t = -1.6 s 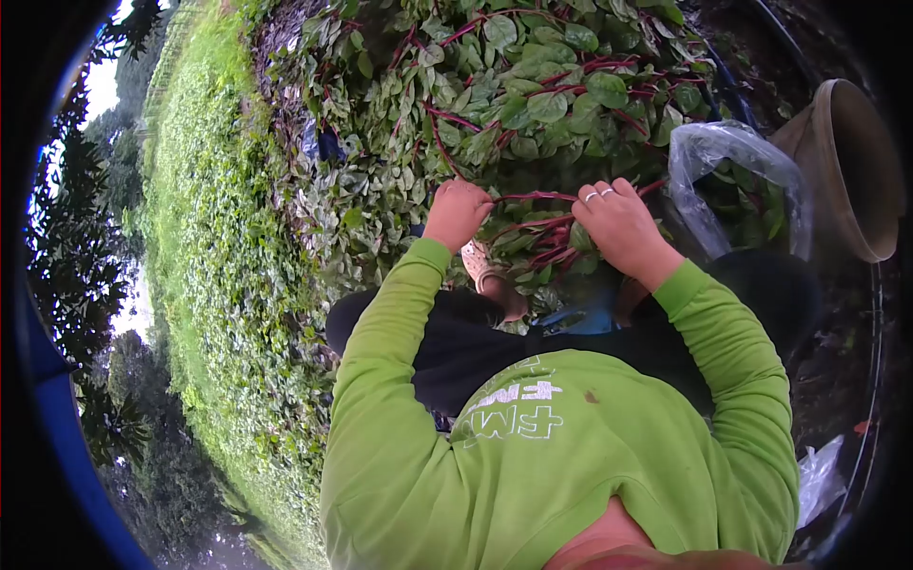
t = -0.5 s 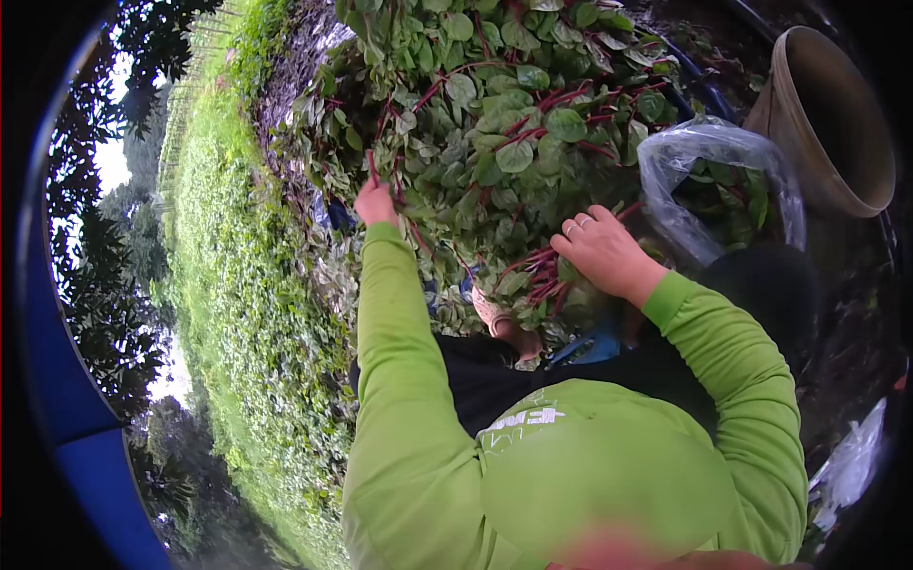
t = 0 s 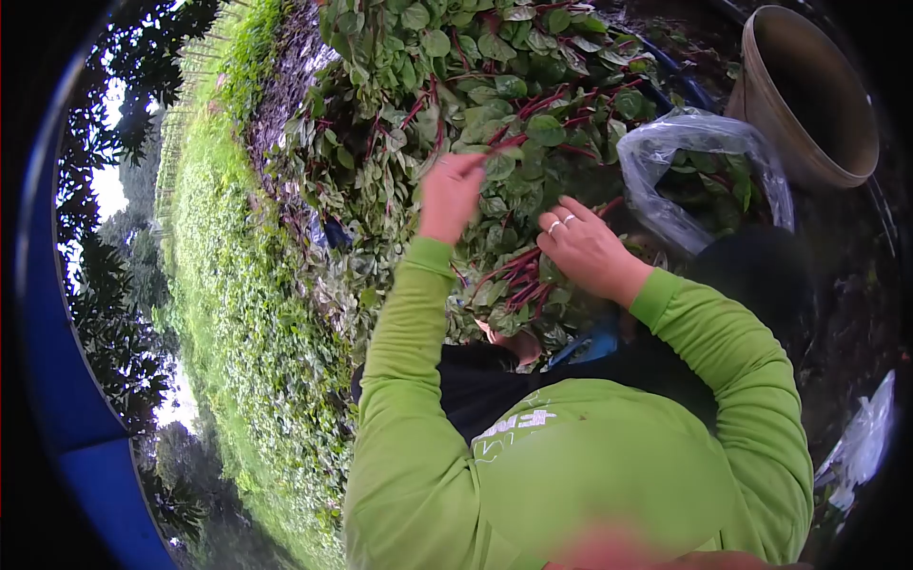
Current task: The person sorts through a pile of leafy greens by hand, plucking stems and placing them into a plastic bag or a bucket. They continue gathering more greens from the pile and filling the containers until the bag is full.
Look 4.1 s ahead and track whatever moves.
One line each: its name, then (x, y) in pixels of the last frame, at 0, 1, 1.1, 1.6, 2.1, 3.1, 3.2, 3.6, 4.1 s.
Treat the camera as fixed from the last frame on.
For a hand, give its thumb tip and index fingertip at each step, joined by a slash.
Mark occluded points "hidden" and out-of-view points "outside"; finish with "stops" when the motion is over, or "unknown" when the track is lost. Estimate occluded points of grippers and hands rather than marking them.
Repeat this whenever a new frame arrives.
bunch of red-stemmed leafy greens: (535, 271) (536, 270) (532, 273) (534, 278) (535, 292) (535, 297) (533, 298) (536, 297) (546, 289)
left hand: (480, 172)/(481, 161) (461, 174)/(464, 166) (482, 194)/(489, 188) (519, 210)/(541, 213) (527, 196)/(540, 206) (457, 233)/(450, 209) (513, 240)/(524, 217) (523, 253)/(530, 249) (503, 159)/(501, 140)
right hand: (553, 246)/(553, 242) (548, 251)/(545, 244) (546, 253)/(542, 246) (551, 259)/(546, 251) (550, 280)/(545, 276) (549, 284)/(544, 282) (547, 283)/(545, 282) (548, 287)/(547, 288) (557, 265)/(555, 262)

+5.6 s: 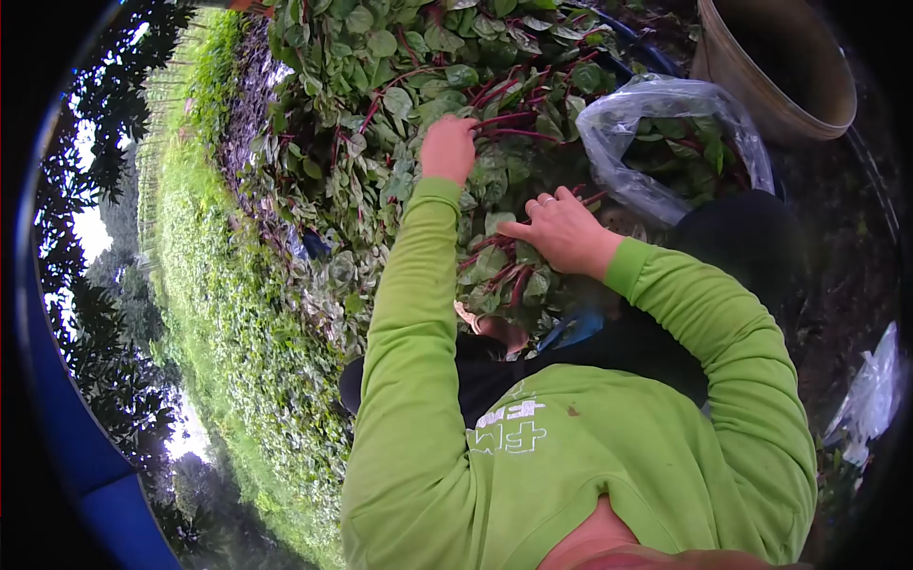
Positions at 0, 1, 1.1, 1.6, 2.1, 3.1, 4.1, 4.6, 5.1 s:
bunch of red-stemmed leafy greens: (516, 259) (511, 254) (509, 253) (508, 257) (509, 241) (499, 254) (507, 286) (502, 288) (494, 289)
left hand: (467, 131)/(471, 125) (463, 146)/(460, 136) (473, 141)/(471, 134) (473, 181)/(484, 173) (501, 208)/(508, 215) (466, 271)/(472, 259) (475, 281)/(491, 270) (467, 277)/(466, 271) (440, 276)/(440, 270)
right hand: (541, 237)/(513, 226) (539, 238)/(531, 229) (536, 237)/(529, 229) (526, 236)/(525, 231) (532, 227)/(525, 217) (527, 241)/(517, 231) (522, 267)/(514, 262) (522, 268)/(509, 260) (519, 265)/(507, 259)

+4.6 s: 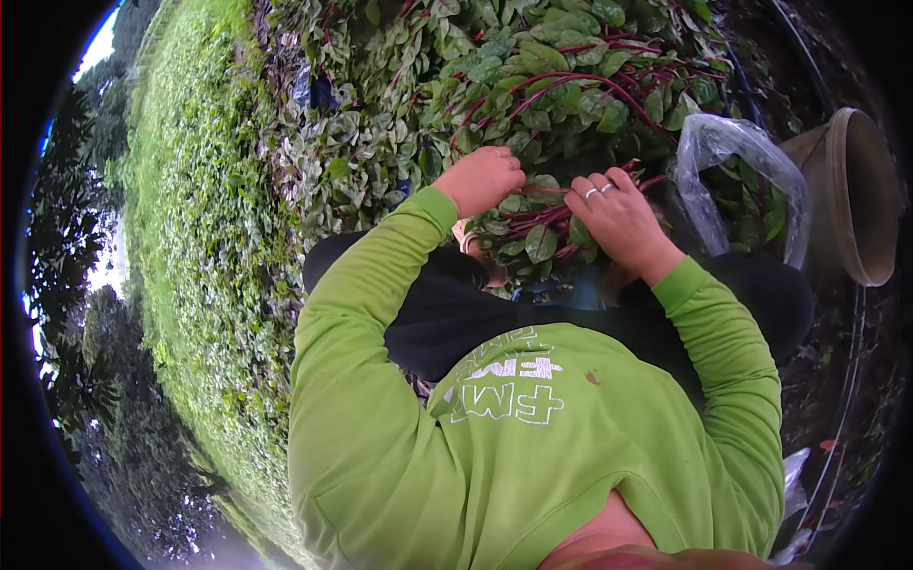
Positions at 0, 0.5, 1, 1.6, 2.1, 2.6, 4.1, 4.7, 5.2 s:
bunch of red-stemmed leafy greens: (549, 221) (549, 219) (549, 221) (549, 226) (559, 220) (581, 199) (574, 194) (575, 192) (593, 205)
left hand: (510, 192)/(512, 186) (481, 176)/(480, 171) (466, 153)/(464, 156) (507, 205)/(513, 201) (532, 133)/(545, 120) (591, 101)/(605, 94) (538, 179)/(543, 173) (546, 172)/(546, 175) (593, 229)/(598, 152)
right hand: (589, 213)/(579, 198) (587, 209)/(580, 196) (587, 213)/(580, 202) (587, 216)/(581, 206) (591, 212)/(576, 197) (610, 195)/(591, 167) (610, 194)/(607, 183) (614, 195)/(607, 178) (610, 214)/(606, 187)

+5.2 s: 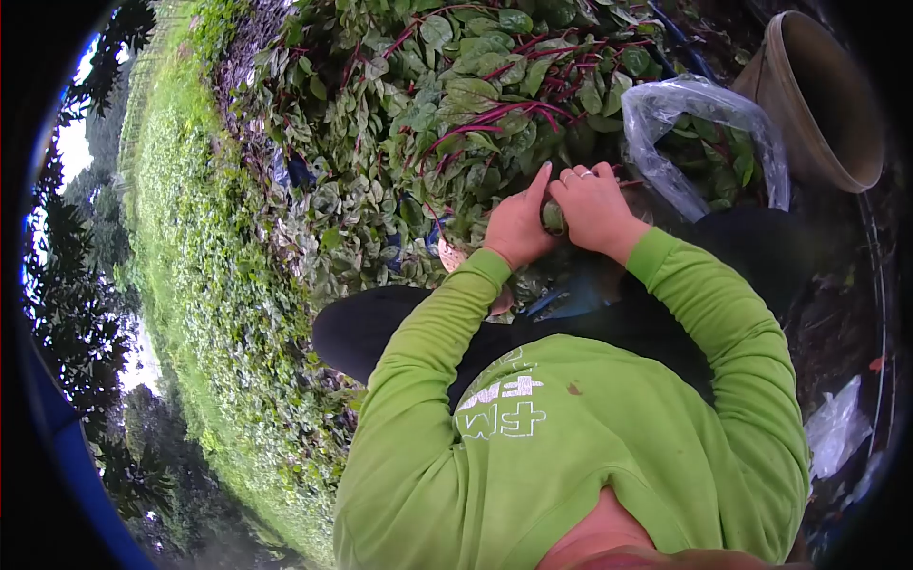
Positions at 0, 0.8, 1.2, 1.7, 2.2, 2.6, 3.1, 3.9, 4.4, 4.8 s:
bunch of red-stemmed leafy greens: (553, 214) (512, 229) (513, 232) (524, 221) stops
left hand: (561, 236)/(542, 162) (467, 134)/(471, 123) (479, 171)/(482, 162) (539, 126)/(553, 111) (528, 127)/(528, 117) (525, 178)/(524, 154) (474, 192)/(490, 172) (495, 193)/(499, 179) (508, 196)/(518, 188) (514, 167)/(542, 202)
right hand: (572, 217)/(561, 193) (555, 218)/(543, 209) (544, 214)/(535, 199) (560, 216)/(552, 204) (557, 213)/(551, 206) (555, 204)/(549, 191) (553, 214)/(545, 203) (551, 222)/(541, 214) (549, 226)/(538, 216) (553, 218)/(531, 199)

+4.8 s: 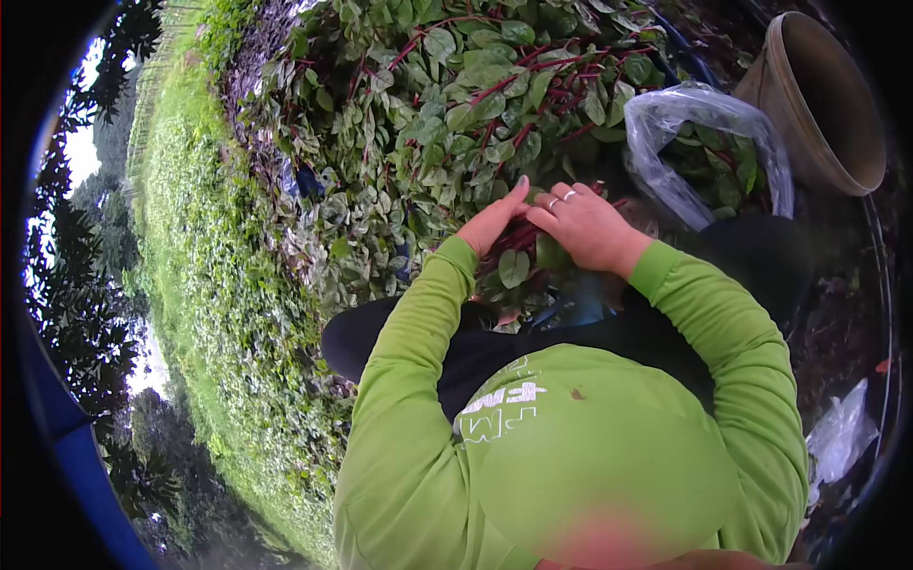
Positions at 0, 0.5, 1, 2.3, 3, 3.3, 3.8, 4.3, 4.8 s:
bunch of red-stemmed leafy greens: (525, 235) (535, 211) (538, 214) (536, 218) (519, 232) (528, 220) (524, 228) stops
left hand: (519, 180)/(546, 214) (536, 82)/(525, 76) (530, 146)/(537, 140) (526, 172)/(530, 159) (447, 124)/(453, 110) (497, 105)/(496, 92) (489, 126)/(490, 114) (518, 208)/(531, 212) (466, 171)/(460, 154)
right hand: (557, 231)/(535, 212) (570, 207)/(563, 196) (562, 199)/(560, 187) (561, 206)/(554, 189) (562, 229)/(540, 210) (567, 216)/(555, 202) (558, 223)/(546, 208) (558, 225)/(541, 202) (571, 235)/(552, 215)

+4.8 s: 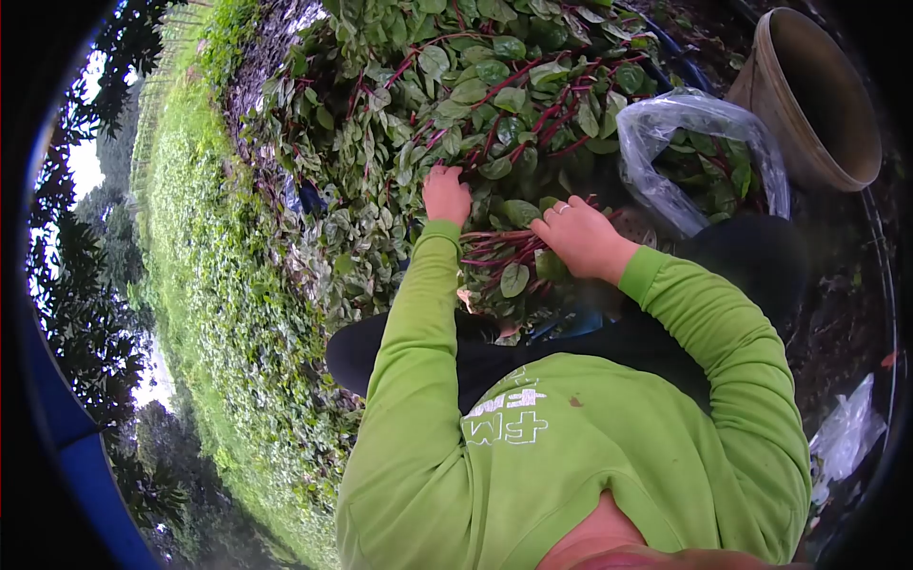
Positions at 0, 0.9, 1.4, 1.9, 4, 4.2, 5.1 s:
bunch of red-stemmed leafy greens: (522, 245) (524, 251) (536, 260) (601, 90) hidden hidden (701, 161)
clear plastic bag: (702, 160) (702, 160) (702, 160) (702, 160) (729, 178) (727, 179) (715, 165)
left hand: (464, 186)/(458, 170) (412, 160)/(411, 154) (520, 196)/(527, 193) (409, 137)/(396, 108) (692, 123)/(627, 82) (683, 128)/(651, 107) (655, 63)/(659, 76)
right hand: (568, 248)/(547, 229) (558, 246)/(545, 234) (559, 255)/(546, 236) (714, 145)/(715, 90) unknown

